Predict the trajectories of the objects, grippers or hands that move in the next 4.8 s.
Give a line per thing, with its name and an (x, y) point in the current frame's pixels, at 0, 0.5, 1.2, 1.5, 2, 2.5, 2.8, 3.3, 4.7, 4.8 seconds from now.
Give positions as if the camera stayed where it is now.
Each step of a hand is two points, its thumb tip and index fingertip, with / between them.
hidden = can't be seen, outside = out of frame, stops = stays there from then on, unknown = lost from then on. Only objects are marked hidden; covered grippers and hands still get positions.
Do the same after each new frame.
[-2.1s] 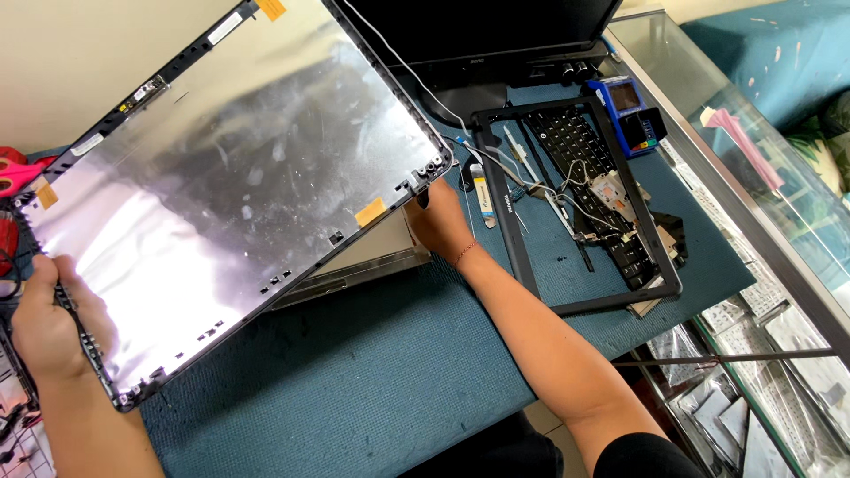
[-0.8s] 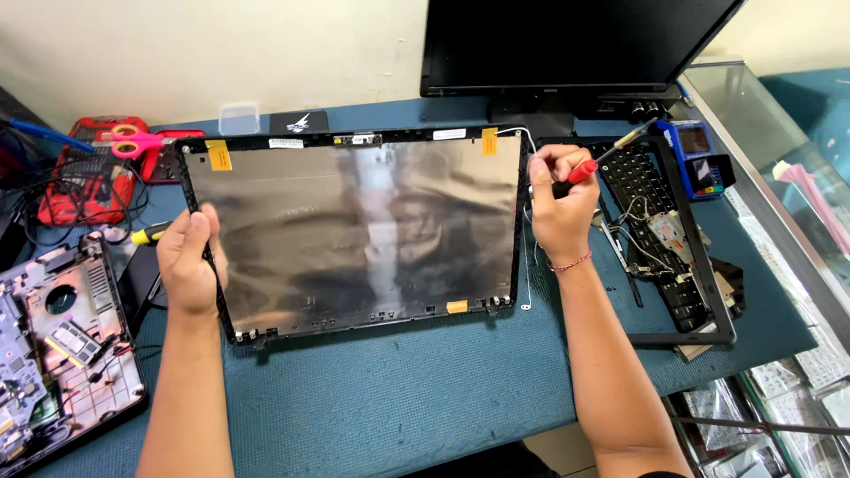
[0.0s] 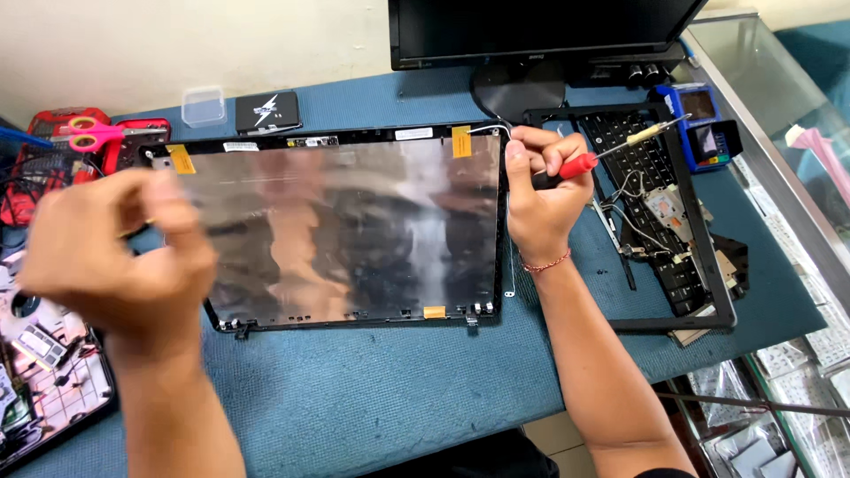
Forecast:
black laptop lid with foil lining: (339, 226) (299, 226) (239, 198) (248, 199) (250, 195) (249, 197) (247, 197) (234, 193) stops
red and black screwdriver: (578, 165) (572, 168) (556, 86) (539, 90) (526, 93) (521, 111) (521, 112) (511, 120) (482, 133) (486, 131)
thin white antenna wire: (507, 135) (505, 135) (462, 63) (456, 62) (454, 67) (438, 60) (438, 56) (439, 71) (431, 60) (431, 60)
left hand: (163, 176)/(181, 194) (468, 132)/(468, 121) (385, 91)/(400, 51) (387, 105)/(395, 36) (396, 85)/(398, 52) (397, 70)/(394, 60) (396, 68)/(393, 59) (385, 57)/(381, 51) (376, 45)/(370, 41) (377, 47)/(369, 41)
right hand: (516, 145)/(544, 166) (511, 140)/(542, 172) (472, 72)/(529, 116) (471, 66)/(512, 116) (451, 72)/(502, 113) (462, 64)/(498, 120) (466, 57)/(495, 118) (457, 77)/(489, 125) (446, 71)/(470, 120) (448, 68)/(473, 118)

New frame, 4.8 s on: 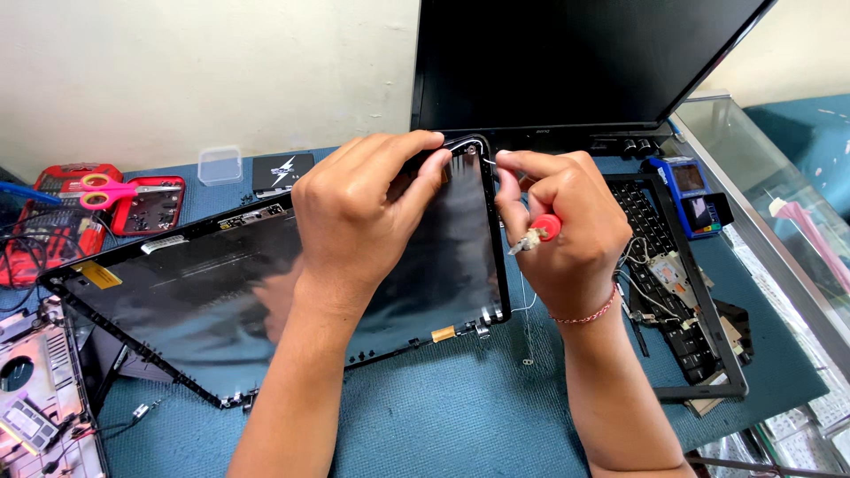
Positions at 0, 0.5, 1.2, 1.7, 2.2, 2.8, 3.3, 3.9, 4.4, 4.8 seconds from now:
red and black screwdriver: (545, 228) (513, 235) (539, 235) (526, 223) (566, 197) (539, 201) (537, 228) (521, 223) (527, 222) (497, 233)
thin white antenna wire: (493, 162) (481, 160) (477, 165) (474, 165) (489, 177) (485, 182) (478, 179) (476, 177) (478, 179) (471, 176)
left hand: (441, 149)/(435, 143) (435, 146)/(430, 140) (432, 142)/(426, 138) (432, 142)/(424, 138) (424, 137)/(417, 132) (420, 134)/(416, 130) stops
right hand: (507, 169)/(533, 216) (498, 182)/(510, 217) (484, 176)/(522, 230) (479, 185)/(513, 217) (509, 184)/(537, 221) (502, 195)/(509, 198) (498, 192)/(518, 225) (498, 185)/(512, 216) (498, 182)/(515, 215) (476, 190)/(497, 220)

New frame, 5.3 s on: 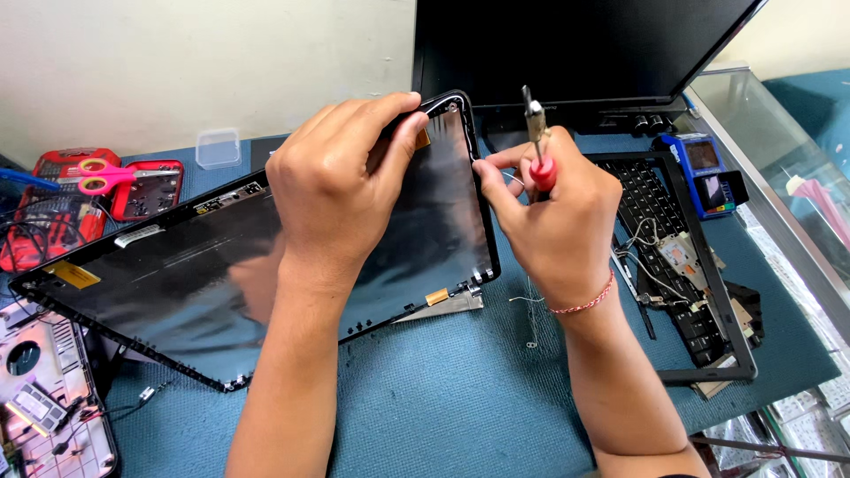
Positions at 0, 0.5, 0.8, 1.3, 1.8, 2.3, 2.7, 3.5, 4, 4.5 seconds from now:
black laptop lid with foil lining: (275, 262) (274, 260) (270, 257) (270, 257) (267, 256) (266, 253) (261, 251) (255, 250) stops
red and black screwdriver: (543, 173) (548, 166) (517, 190) (487, 214) (531, 173) (528, 185) (494, 199) (470, 209) (500, 184) (492, 188)
thin white antenna wire: (475, 161) (484, 165) (465, 150) (462, 163) (469, 166) (474, 175) (461, 168) (452, 162) (459, 176) (458, 176)
left hand: (415, 111)/(411, 105) (407, 106)/(403, 101) (399, 100)/(396, 92) (399, 102)/(397, 91) (395, 100)/(393, 91) (388, 97)/(383, 86) (378, 92)/(375, 76) (374, 88)/(368, 72) (367, 86)/(361, 68) (365, 87)/(362, 71)
right hand: (485, 157)/(524, 191) (506, 176)/(532, 189) (495, 175)/(508, 191) (466, 180)/(490, 206) (480, 169)/(523, 193) (501, 186)/(509, 193) (483, 187)/(486, 192) (457, 188)/(472, 208) (473, 174)/(484, 183) (481, 193)/(485, 192)

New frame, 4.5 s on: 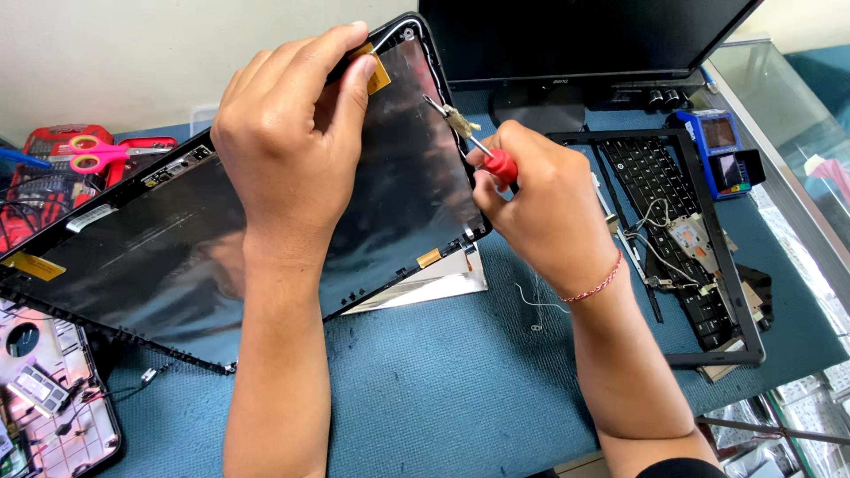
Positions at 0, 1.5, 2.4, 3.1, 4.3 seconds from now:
black laptop lid with foil lining: (246, 226) (258, 203) (269, 203) stops
red and black screwdriver: (499, 166) (526, 144) (486, 161) (479, 163) (475, 154)
thin white antenna wire: (464, 153) (464, 156) (451, 152) (445, 151) (442, 149)
left hand: (363, 53)/(360, 33) (284, 31)/(283, 29) (248, 23)/(247, 31) (248, 23)/(247, 39) (245, 22)/(242, 40)
right hand: (488, 171)/(493, 170) (498, 174)/(514, 170) (470, 155)/(488, 165) (467, 149)/(472, 161) (454, 144)/(471, 155)

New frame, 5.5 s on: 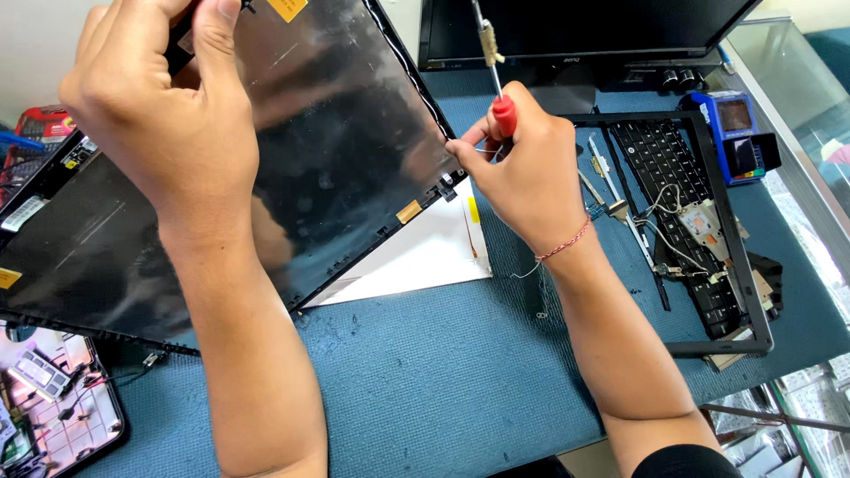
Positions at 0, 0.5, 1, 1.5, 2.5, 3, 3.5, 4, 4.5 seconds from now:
black laptop lid with foil lining: (263, 179) (255, 173) (251, 170) (247, 170) (244, 165) stops
red and black screwdriver: (505, 114) (532, 107) (492, 130) (505, 133) (484, 142) (494, 124) (519, 106) (528, 101) (503, 117)
left hand: outside/(211, 30) outside/(196, 14) outside/(185, 15) outside/(161, 37) outside/(149, 39) outside/(145, 44) outside/(144, 42) (127, 3)/(137, 22) outside/(141, 38)
right hand: (452, 146)/(496, 144) (479, 146)/(518, 148) (469, 147)/(479, 146) (492, 158)/(495, 152) (462, 136)/(473, 149) (457, 150)/(470, 147) (477, 158)/(510, 142) (472, 152)/(517, 137) (471, 163)/(495, 151)

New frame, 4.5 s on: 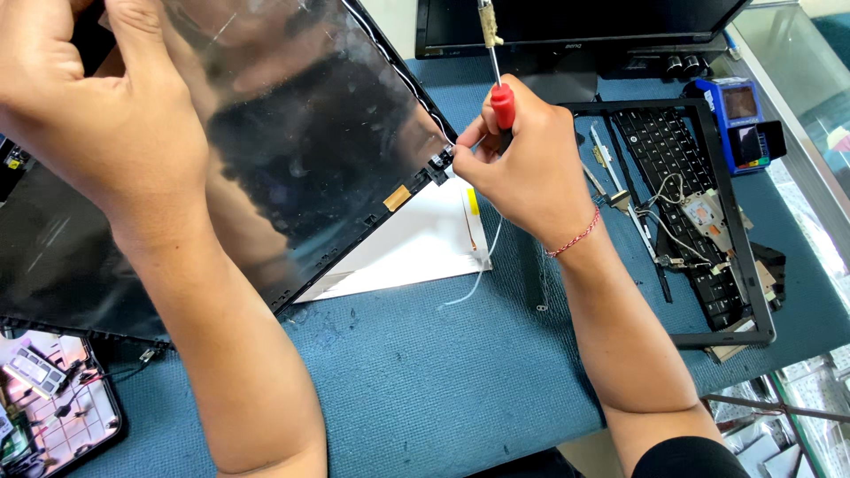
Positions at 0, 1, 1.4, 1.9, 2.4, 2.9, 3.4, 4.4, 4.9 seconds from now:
black laptop lid with foil lining: (228, 157) (228, 156) (230, 155) (231, 157) (224, 156) (226, 150) (219, 148) (215, 148) (212, 147)
red and black screwdriver: (503, 105) (522, 107) (514, 119) (466, 150) (477, 132) (474, 133) (478, 128) (495, 110) (480, 127)
thin white antenna wire: (449, 142) (447, 125) (452, 123) (436, 125) (439, 124) (435, 119) (437, 123) (442, 126) (446, 135)
left hand: outside/(123, 22) outside/(123, 10) outside/(120, 6) outside/(123, 0) outside outside outside/(97, 8) outside/(81, 49) outside/(75, 48)
right hand: (471, 153)/(495, 140) (460, 131)/(515, 135) (468, 130)/(502, 135) (456, 141)/(464, 148) (459, 129)/(466, 131) (488, 145)/(480, 139) (465, 125)/(469, 128) (461, 133)/(481, 128) (467, 149)/(465, 135)

